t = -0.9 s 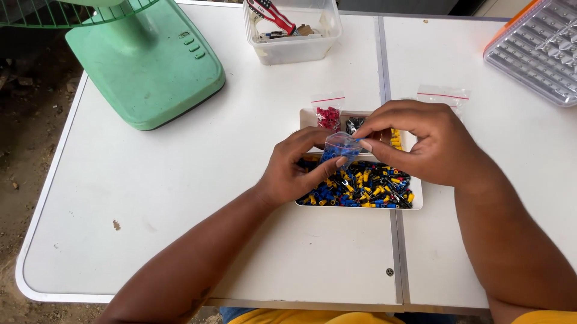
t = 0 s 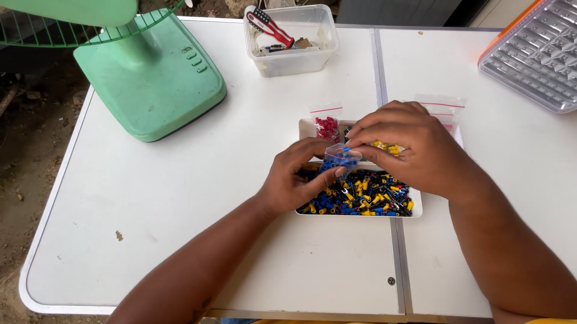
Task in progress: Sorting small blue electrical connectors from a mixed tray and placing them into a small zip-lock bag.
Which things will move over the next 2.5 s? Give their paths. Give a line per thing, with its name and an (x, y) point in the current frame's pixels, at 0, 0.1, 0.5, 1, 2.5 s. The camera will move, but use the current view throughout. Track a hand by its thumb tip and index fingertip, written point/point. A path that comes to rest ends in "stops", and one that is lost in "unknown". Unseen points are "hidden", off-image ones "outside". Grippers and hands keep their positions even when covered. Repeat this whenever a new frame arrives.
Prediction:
small zip-lock bag of blue connectors: (339, 160) (337, 161) (335, 164) (332, 159) (370, 143)
left hand: (340, 170)/(341, 150) (341, 171)/(340, 151) (340, 167)/(339, 151) (337, 166)/(336, 148) (352, 133)/(372, 107)
right hand: (352, 153)/(349, 146) (347, 155)/(346, 148) (342, 160)/(342, 154) (349, 163)/(344, 157) (384, 130)/(378, 126)

